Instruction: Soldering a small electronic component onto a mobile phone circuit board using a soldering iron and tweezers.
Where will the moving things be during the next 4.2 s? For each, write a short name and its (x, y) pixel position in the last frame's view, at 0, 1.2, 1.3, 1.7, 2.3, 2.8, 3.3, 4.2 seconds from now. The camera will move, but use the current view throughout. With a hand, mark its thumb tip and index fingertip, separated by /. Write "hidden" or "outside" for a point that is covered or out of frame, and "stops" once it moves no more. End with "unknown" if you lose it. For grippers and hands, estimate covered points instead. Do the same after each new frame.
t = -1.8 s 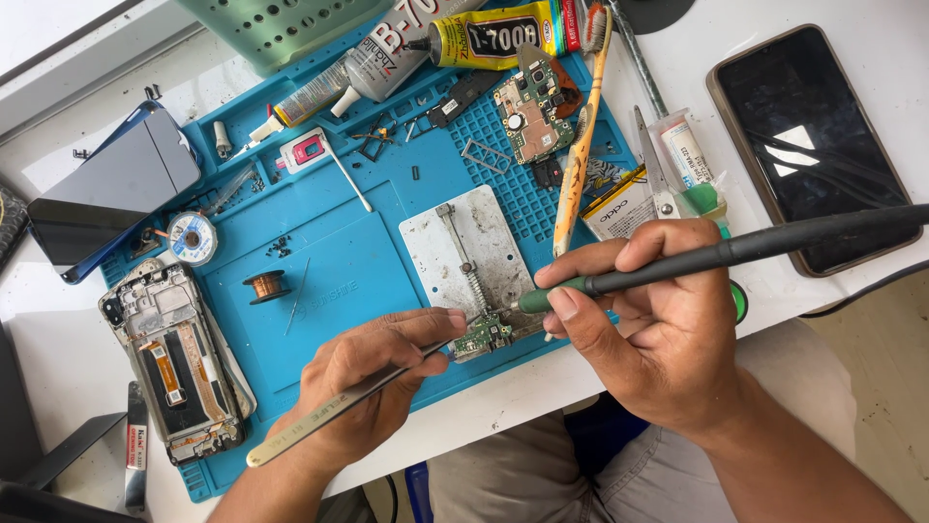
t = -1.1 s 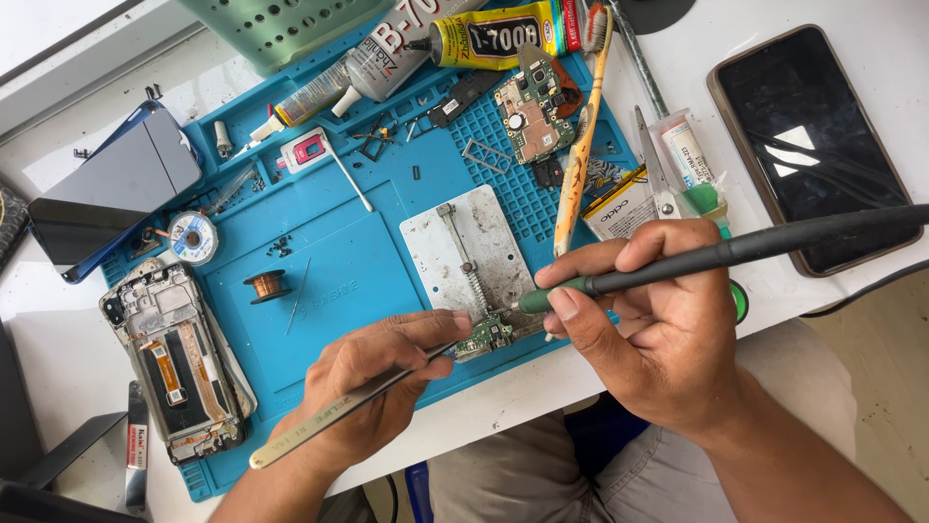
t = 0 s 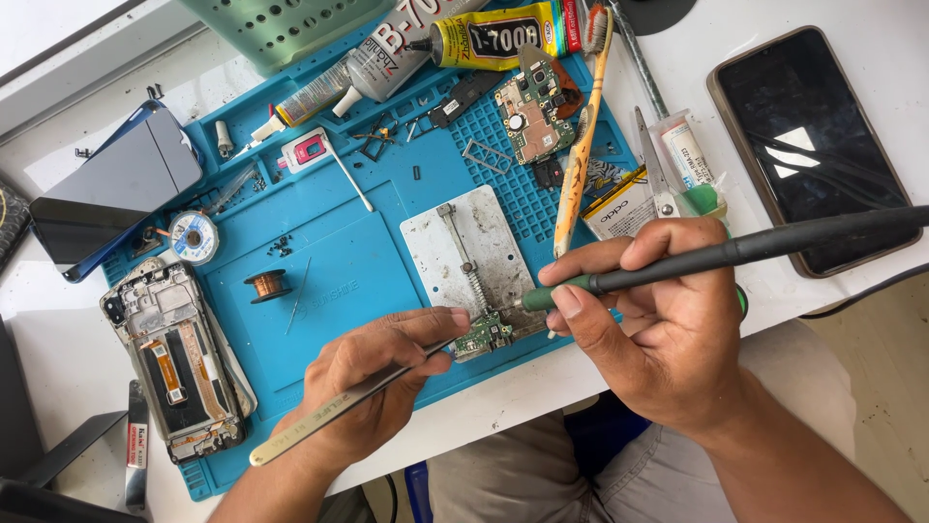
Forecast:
soldering iron with black and green handle: (701, 259) (631, 279) (633, 278) (633, 280) (638, 282) (645, 278) (662, 283) (639, 286)
metal tweezers: (356, 397) (320, 402) (322, 402) (329, 399) (330, 396) (331, 393) (331, 370) (328, 385)
left hand: (437, 366)/(420, 355) (403, 363)/(381, 344) (406, 361)/(384, 347) (402, 361)/(391, 345) (405, 355)/(392, 340) (405, 353)/(389, 336) (405, 340)/(383, 324) (404, 348)/(384, 330)
right hand: (566, 299)/(636, 262) (572, 288)/(636, 263) (571, 290)/(639, 264) (571, 292)/(635, 268) (568, 294)/(637, 271) (574, 293)/(643, 270) (592, 294)/(666, 273) (571, 302)/(637, 277)

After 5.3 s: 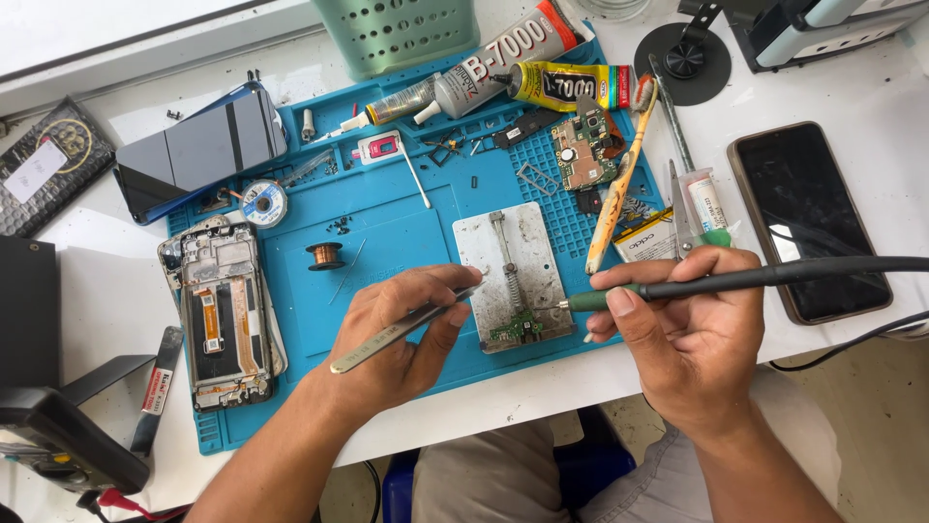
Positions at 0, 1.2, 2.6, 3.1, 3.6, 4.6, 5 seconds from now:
soldering iron with black and green handle: (679, 288) (847, 274) (777, 254) (778, 262) (792, 261) (811, 261) (802, 259)
metal tweezers: (405, 325) (372, 255) (433, 317) stops
small black spool of copper wire: (325, 256) (325, 256) (325, 256) (325, 256) (325, 256) (324, 245) (413, 246)
left hand: (463, 314)/(446, 295) (385, 242)/(403, 212) unknown
right hand: (620, 296)/(684, 282) (801, 260)/(898, 268) (762, 245)/(820, 239) (758, 248)/(828, 247) (774, 246)/(849, 244) (772, 247)/(852, 252) (762, 249)/(842, 249)

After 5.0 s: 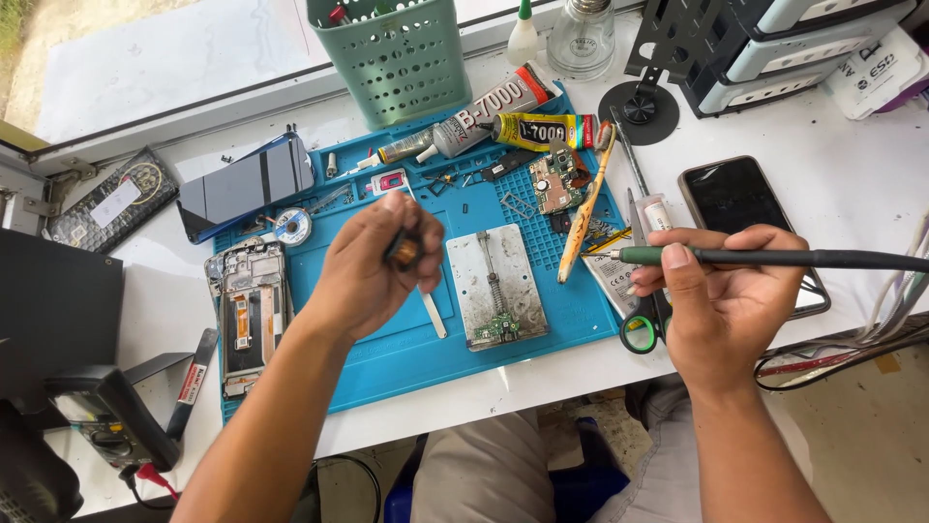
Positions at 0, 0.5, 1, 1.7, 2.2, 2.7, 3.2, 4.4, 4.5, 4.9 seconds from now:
soldering iron with black and green handle: (707, 256) (698, 253) (682, 252) (690, 254) (693, 254) (690, 255) (687, 259) (674, 262) stops
small black spool of copper wire: (405, 250) (463, 241) (455, 239) (423, 236) (416, 260) (417, 264) (423, 276) (418, 261) (422, 259) (429, 270)
left hand: (397, 199)/(412, 230) (458, 201)/(463, 222) (436, 216)/(447, 232) (415, 199)/(436, 200) (437, 215)/(455, 178) (438, 231)/(455, 225) (456, 232)/(470, 195) (437, 215)/(427, 244) (436, 217)/(424, 242) (443, 213)/(446, 237)
right hand: (676, 249)/(736, 247) (667, 245)/(726, 244) (652, 246)/(707, 245) (656, 249)/(711, 248) (660, 249)/(718, 246) (660, 251)/(717, 249) (654, 253)/(713, 250) (642, 256)/(698, 254) stops

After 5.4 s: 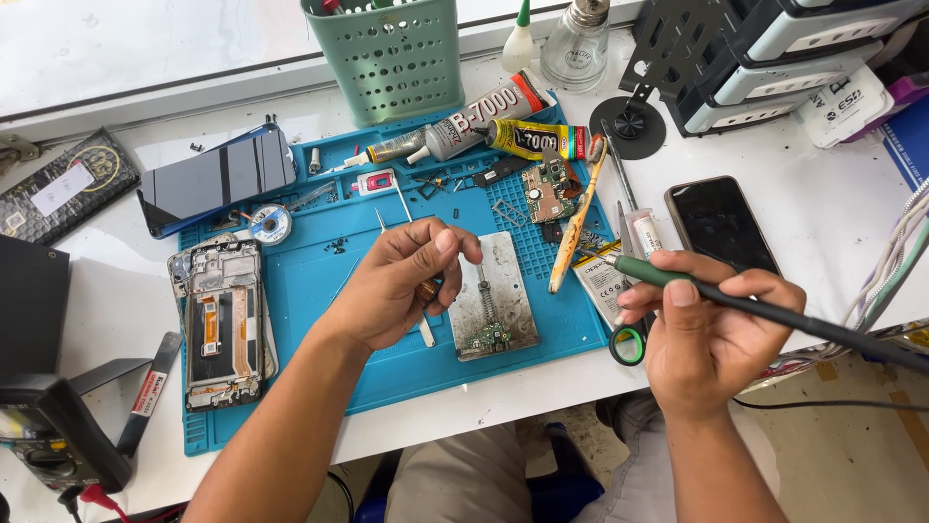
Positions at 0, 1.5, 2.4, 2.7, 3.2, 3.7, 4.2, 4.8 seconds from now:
soldering iron with black and green handle: (705, 292) (602, 323) (637, 295) (636, 306) (610, 312) (619, 307) (588, 313) (620, 291)
small black spool of copper wire: (427, 291) (461, 301) (463, 246) (465, 253) (443, 240) (463, 227) (486, 246) (513, 310)
left hand: (450, 237)/(452, 270) (458, 293)/(490, 259) (470, 247)/(473, 231) (451, 235)/(454, 241) (428, 219)/(431, 230) (451, 241)/(442, 206) (494, 277)/(473, 232) (496, 328)/(514, 289)
right hand: (683, 286)/(731, 289) (559, 328)/(557, 311) (598, 297)/(601, 283) (594, 312)/(598, 297) (566, 320)/(565, 309) (574, 313)/(576, 305) (542, 334)/(539, 317) (569, 295)/(574, 283)

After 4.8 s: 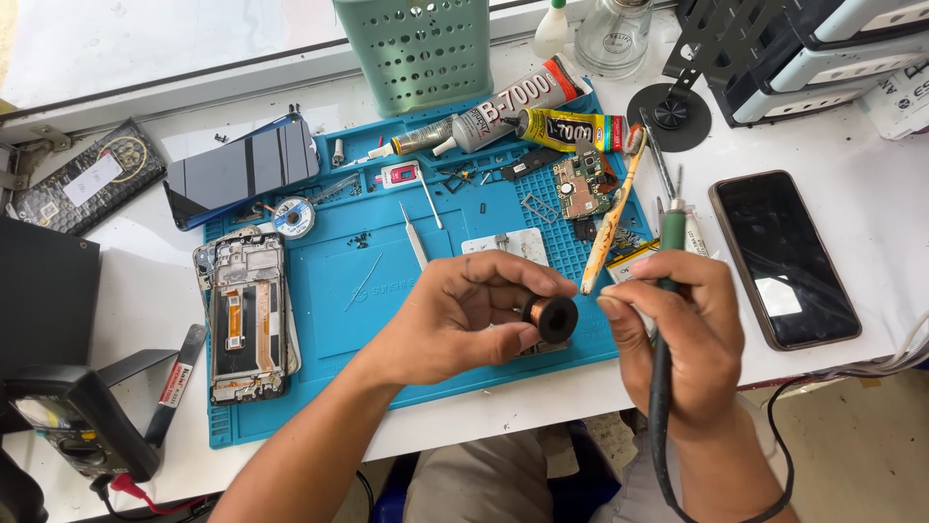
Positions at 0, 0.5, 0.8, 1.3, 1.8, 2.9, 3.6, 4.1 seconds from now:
soldering iron with black and green handle: (666, 298) (635, 307) (628, 303) (619, 303) (608, 306) (617, 301) (602, 313) (606, 304)
small black spool of copper wire: (550, 317) (553, 299) (544, 314) (544, 309) (523, 319) (523, 300) (524, 311) (535, 312)
left hand: (531, 337)/(550, 294) (550, 323)/(558, 280) (526, 303)/(573, 297) (565, 327)/(577, 303) (545, 317)/(559, 306) (554, 322)/(564, 293) (553, 326)/(553, 311) (561, 320)/(559, 307)
right hand: (609, 300)/(614, 288) (582, 323)/(580, 307) (581, 317)/(577, 302) (575, 318)/(574, 300) (572, 316)/(568, 304) (580, 309)/(575, 300) (563, 316)/(566, 300) (571, 318)/(570, 300)

